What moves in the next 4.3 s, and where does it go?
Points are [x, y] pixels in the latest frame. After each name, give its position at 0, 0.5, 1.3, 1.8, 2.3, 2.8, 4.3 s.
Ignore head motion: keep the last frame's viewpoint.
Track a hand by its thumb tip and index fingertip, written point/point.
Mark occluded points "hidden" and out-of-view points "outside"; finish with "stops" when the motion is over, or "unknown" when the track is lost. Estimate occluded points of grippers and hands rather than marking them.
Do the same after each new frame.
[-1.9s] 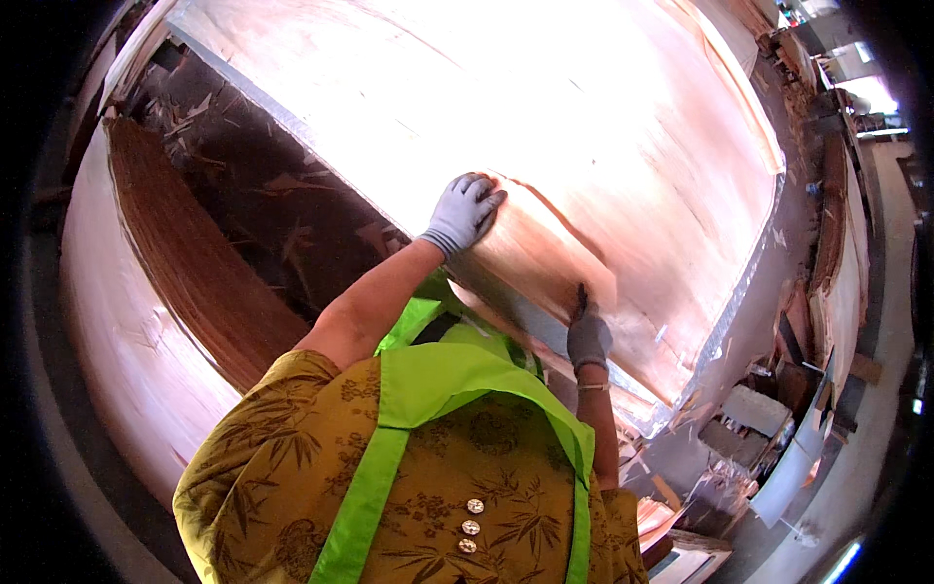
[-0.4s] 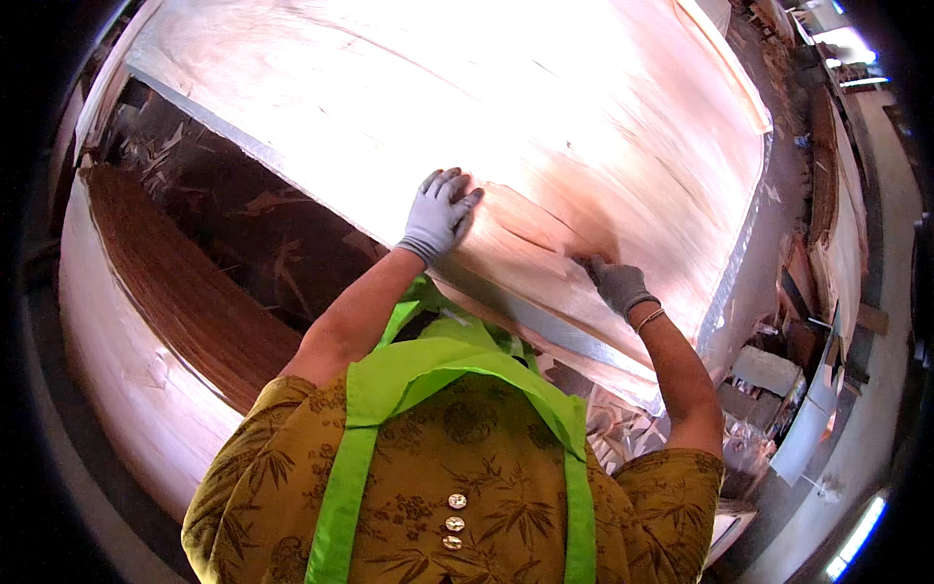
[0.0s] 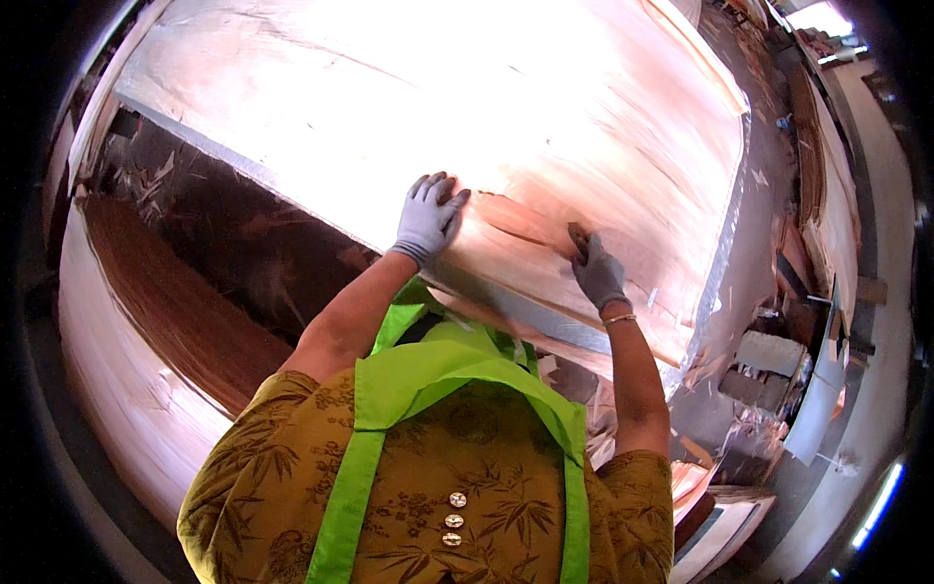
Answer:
black utility knife: [578, 238] [566, 347] [507, 194] [505, 195] [599, 273] [654, 395] [590, 370]
curved veneer offcut: hidden hidden [443, 179] [246, 224] hidden hidden hidden
left hand: [454, 210]/[469, 191] [453, 211]/[470, 192] [413, 197]/[413, 195] [404, 211]/[418, 194] [473, 225]/[488, 214] [470, 224]/[485, 212] [558, 317]/[559, 322]
right hand: [577, 254]/[588, 240] [562, 346]/[554, 333] [512, 217]/[516, 215] [504, 211]/[507, 208] [597, 280]/[600, 266] [652, 390]/[653, 384] [556, 359]/[551, 359]

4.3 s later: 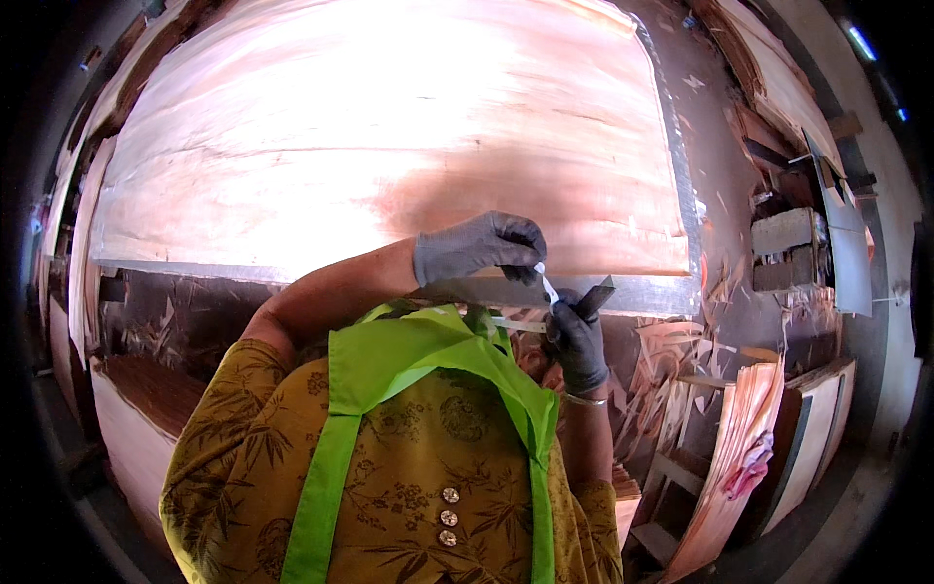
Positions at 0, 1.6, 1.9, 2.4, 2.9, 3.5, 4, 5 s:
large wood veneer sheet: [409, 131] [409, 131] [409, 131] [409, 131] [409, 131] [409, 131] [409, 131] [373, 127]
black utility knife: [593, 301] [531, 248] [532, 248] [484, 277] [470, 202] [474, 247] [571, 312] hidden
long white tape strip: [549, 289] [508, 246] [510, 251] [480, 258] [448, 266] [441, 304] [506, 317] hidden
left hand: [534, 262]/[538, 267] [500, 204]/[502, 201] [491, 219]/[506, 215] [490, 238]/[510, 243] [420, 217]/[438, 199] [440, 237]/[453, 229] [355, 244]/[363, 222] [197, 244]/[199, 246]
right hand: [559, 305]/[555, 307] [513, 258]/[511, 265] [514, 259]/[511, 264] [472, 287]/[468, 291] [453, 216]/[450, 222] [455, 253]/[450, 255] [562, 299]/[568, 286] [612, 283]/[620, 276]

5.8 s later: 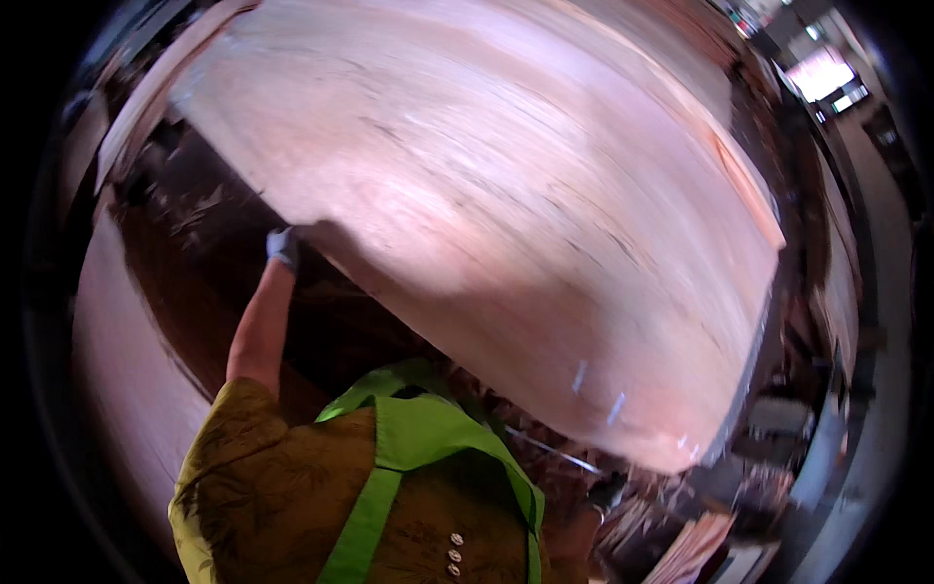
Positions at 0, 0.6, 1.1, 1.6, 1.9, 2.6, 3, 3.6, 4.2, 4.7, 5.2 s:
black utility knife: hidden [645, 411] [639, 253] [620, 243] [621, 270] [611, 281] [665, 286] [665, 300] [493, 206] [425, 172] [430, 185]
long white tape strip: [555, 451] [575, 401] [597, 333] [591, 309] [588, 315] [578, 335] [627, 329] hidden hidden [368, 209] [371, 221]
left hand: [290, 225]/[288, 223] [527, 231]/[537, 198] [577, 261]/[593, 233] [584, 239]/[601, 226] [582, 247]/[602, 235] [586, 255]/[601, 253] [645, 289]/[658, 284] [634, 309]/[654, 293] [368, 204]/[364, 168] [361, 184]/[370, 155] [390, 196]/[407, 180]
right hand: [623, 474]/[615, 469] [632, 415]/[639, 405] [623, 250]/[615, 257] [603, 248]/[598, 253] [604, 275]/[598, 279] [603, 283]/[600, 282] [651, 286]/[643, 291] [646, 306]/[649, 300] [451, 213]/[456, 218] [406, 176]/[401, 182] [412, 189]/[407, 197]

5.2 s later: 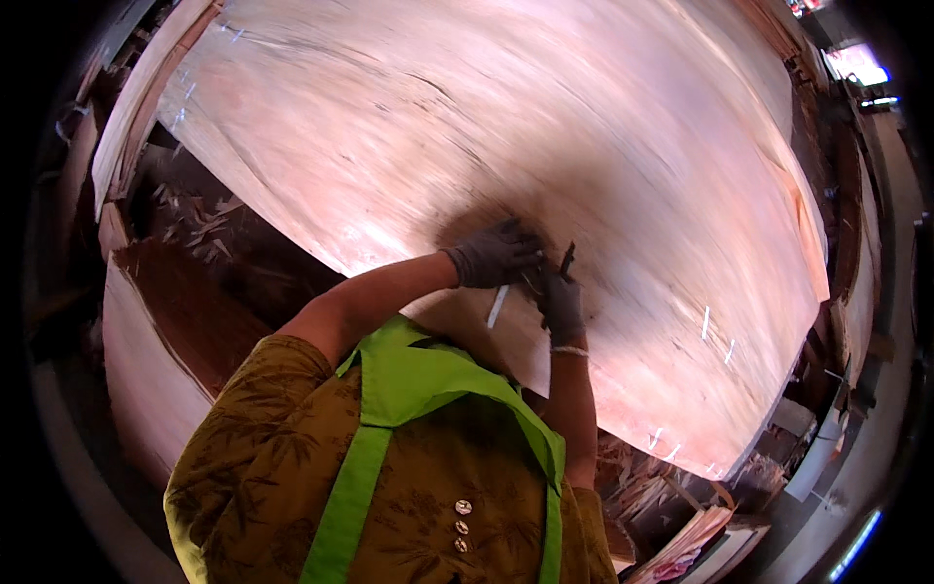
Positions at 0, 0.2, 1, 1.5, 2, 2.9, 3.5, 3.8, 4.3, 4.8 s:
black utility knife: [566, 261] [556, 271] [489, 200] [461, 85] [436, 136] [455, 190] [357, 100] [353, 48] [359, 50] [336, 69]
long white tape strip: [499, 302] [498, 305] [456, 185] [411, 140] [398, 151] [362, 117] [339, 97] [339, 47] [338, 52] hidden
left hand: [522, 275]/[542, 257] [524, 276]/[543, 262] [433, 127]/[444, 119] [418, 96]/[433, 89] [425, 112]/[438, 100] [452, 169]/[474, 172] [311, 84]/[325, 72] [306, 67]/[318, 56] [323, 51]/[334, 43] [328, 64]/[341, 51]
right hand: [546, 264]/[538, 271] [535, 277]/[529, 282] [455, 196]/[458, 211] [441, 90]/[435, 96] [407, 136]/[403, 142] [436, 182]/[429, 190] [338, 104]/[335, 113] [339, 56]/[339, 62] [344, 58]/[341, 66] [323, 70]/[318, 75]

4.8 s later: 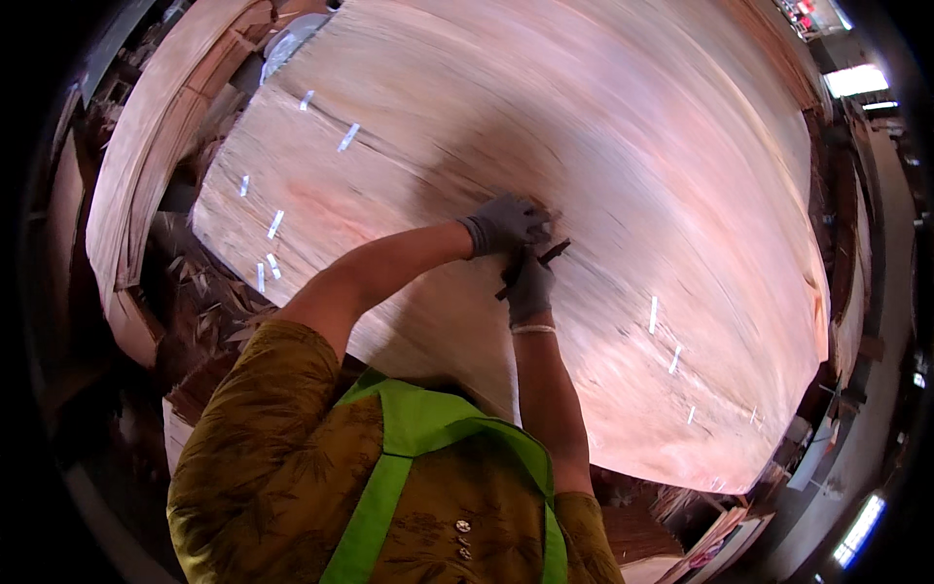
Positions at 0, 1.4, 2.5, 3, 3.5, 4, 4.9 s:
large wood veneer sheet: [547, 204] [610, 260] [626, 234] [667, 254] [683, 265] [664, 261] [635, 281]
black utility knife: [552, 254] hidden [728, 428] [694, 451] [703, 474] [691, 478] hidden
left hand: [534, 238]/[549, 222] [408, 323]/[387, 295] [536, 299]/[519, 264] [482, 250]/[495, 254] [426, 216]/[433, 202] [412, 297]/[414, 276] [425, 330]/[414, 313]
right hand: [528, 245]/[520, 251] [635, 481]/[630, 476] [724, 428]/[715, 422] [706, 446]/[700, 441] [712, 464]/[710, 465] [698, 474]/[689, 479] [655, 495]/[654, 488]

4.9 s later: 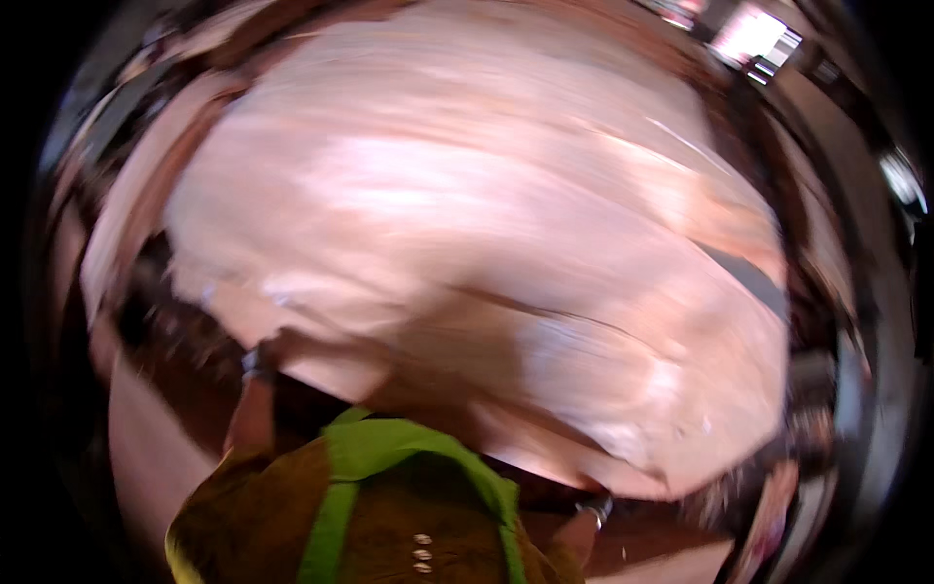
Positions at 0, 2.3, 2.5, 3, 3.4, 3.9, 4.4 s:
large wood veneer sheet: [474, 277] [332, 192] stops
black utility knife: hidden [375, 341] [296, 296] [301, 287] [321, 291] [165, 205] [197, 187]
left hand: [274, 355]/[267, 345] [242, 428]/[236, 422] [198, 431]/[193, 428] [147, 395]/[143, 395] [122, 303]/[122, 294] [116, 272]/[119, 269] [139, 202]/[145, 199]
right hand: [599, 482]/[598, 476] [359, 345]/[358, 345] [285, 300]/[285, 302] [296, 271]/[291, 282] [316, 287]/[316, 301] [162, 205]/[166, 202] [191, 189]/[196, 193]

